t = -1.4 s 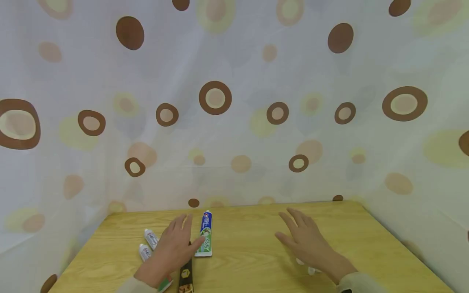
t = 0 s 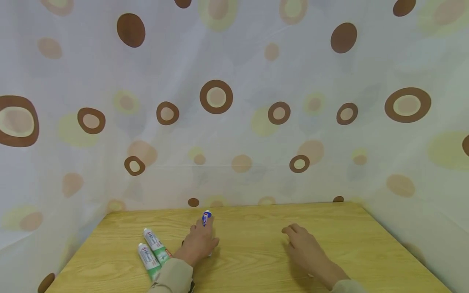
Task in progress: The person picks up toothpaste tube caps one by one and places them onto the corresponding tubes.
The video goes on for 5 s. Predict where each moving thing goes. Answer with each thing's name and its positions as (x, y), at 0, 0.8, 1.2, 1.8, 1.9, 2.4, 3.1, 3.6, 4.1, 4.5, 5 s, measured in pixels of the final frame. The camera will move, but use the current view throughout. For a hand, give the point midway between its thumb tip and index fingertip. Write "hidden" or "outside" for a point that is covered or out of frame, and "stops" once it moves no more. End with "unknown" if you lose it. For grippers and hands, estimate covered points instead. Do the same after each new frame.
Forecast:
blue and green toothpaste tube: (206, 221) (206, 221) (207, 221) (211, 220) (214, 222) (219, 218) (231, 220) (234, 227) (238, 234) (238, 241) (246, 248)
small white toothpaste cap: (311, 272) (311, 272) (311, 272) (311, 272) (311, 272) (312, 269) (301, 261) (294, 255) (280, 238) (282, 240) (275, 245)
left hand: (222, 224) (219, 226) (219, 227) (221, 222) (222, 220) (225, 213) (239, 217) (244, 223) (245, 231) (245, 239) (250, 249)
right hand: (290, 235) (307, 256) unknown

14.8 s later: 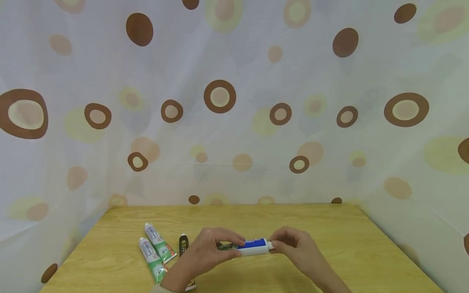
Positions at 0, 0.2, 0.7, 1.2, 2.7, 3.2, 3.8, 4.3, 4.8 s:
blue and green toothpaste tube: (245, 247) (246, 250) (245, 249) (245, 249) (246, 248) (244, 252) (243, 260) stops
small white toothpaste cap: (270, 246) (273, 249) (271, 247) (271, 247) (272, 248) (269, 251) (269, 257) stops
left hand: (250, 245) (250, 247) (249, 246) (249, 247) (243, 246) (242, 250) (241, 256) (240, 256) (239, 253)
right hand: (274, 237) (274, 237) (272, 238) (273, 240) (271, 243) (269, 247) (270, 253) stops

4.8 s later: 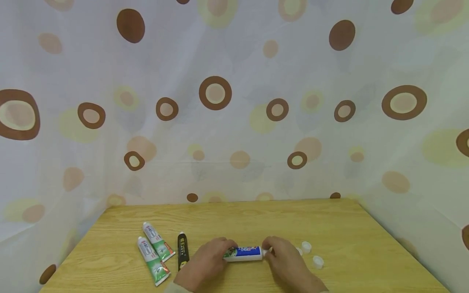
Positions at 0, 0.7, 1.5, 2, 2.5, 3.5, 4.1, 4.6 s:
left hand: (237, 250) (237, 251) (232, 243) (210, 231) (189, 236) (172, 252) (172, 244) (166, 250)
right hand: (268, 249) (269, 248) (270, 246) (266, 242) (281, 233) (306, 238) (306, 249) (307, 252)

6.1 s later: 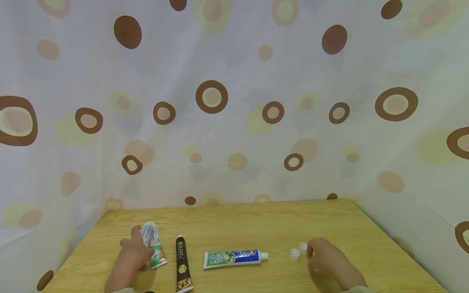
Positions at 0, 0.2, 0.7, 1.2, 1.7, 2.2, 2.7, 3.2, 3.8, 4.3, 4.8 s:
white and green toothpaste tube: (147, 237) (148, 230) (155, 224) (161, 222) (173, 221) (183, 220) (187, 221) (190, 224) (196, 226) (199, 228) (199, 227)
left hand: (154, 234) (158, 227) (166, 219) (169, 219) (182, 220) (190, 217) (195, 220) (199, 222) (203, 223) (207, 226) (208, 229)
right hand: (313, 256) (313, 256) (315, 258) (315, 258) (314, 257) (314, 257) (313, 256) (312, 254) (310, 251) (308, 250) (303, 250)

